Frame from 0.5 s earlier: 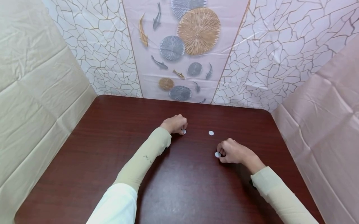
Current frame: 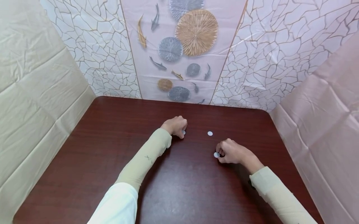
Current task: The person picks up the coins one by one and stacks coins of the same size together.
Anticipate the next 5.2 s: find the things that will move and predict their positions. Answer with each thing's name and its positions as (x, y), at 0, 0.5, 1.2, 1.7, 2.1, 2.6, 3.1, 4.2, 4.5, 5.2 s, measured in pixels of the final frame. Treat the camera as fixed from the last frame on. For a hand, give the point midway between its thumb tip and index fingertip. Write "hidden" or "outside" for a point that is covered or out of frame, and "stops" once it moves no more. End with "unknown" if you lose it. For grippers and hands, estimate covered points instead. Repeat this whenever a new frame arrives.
small silver coin: (184, 133) (185, 133) (187, 135) (189, 142) (190, 149) (190, 152) stops
left hand: (186, 133) (186, 133) (188, 136) (191, 142) (192, 149) stops
right hand: (221, 155) (221, 155) (221, 155) (221, 155) (221, 155) (221, 155) (221, 155) (216, 137) (214, 135) (212, 134)

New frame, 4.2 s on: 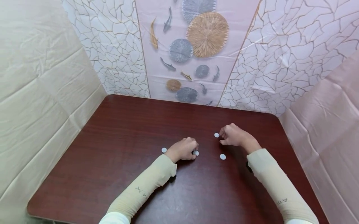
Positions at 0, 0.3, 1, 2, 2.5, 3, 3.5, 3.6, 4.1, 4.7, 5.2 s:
small silver coin: (217, 135) (217, 135) (216, 135) (216, 134) (216, 134) (216, 133) (214, 136) (213, 137) (207, 145) (201, 150) (198, 151)
right hand: (223, 138) (221, 136) (219, 136) (220, 135) (222, 135) (221, 135) (219, 137) (218, 138) (212, 146) (206, 151) (202, 153)

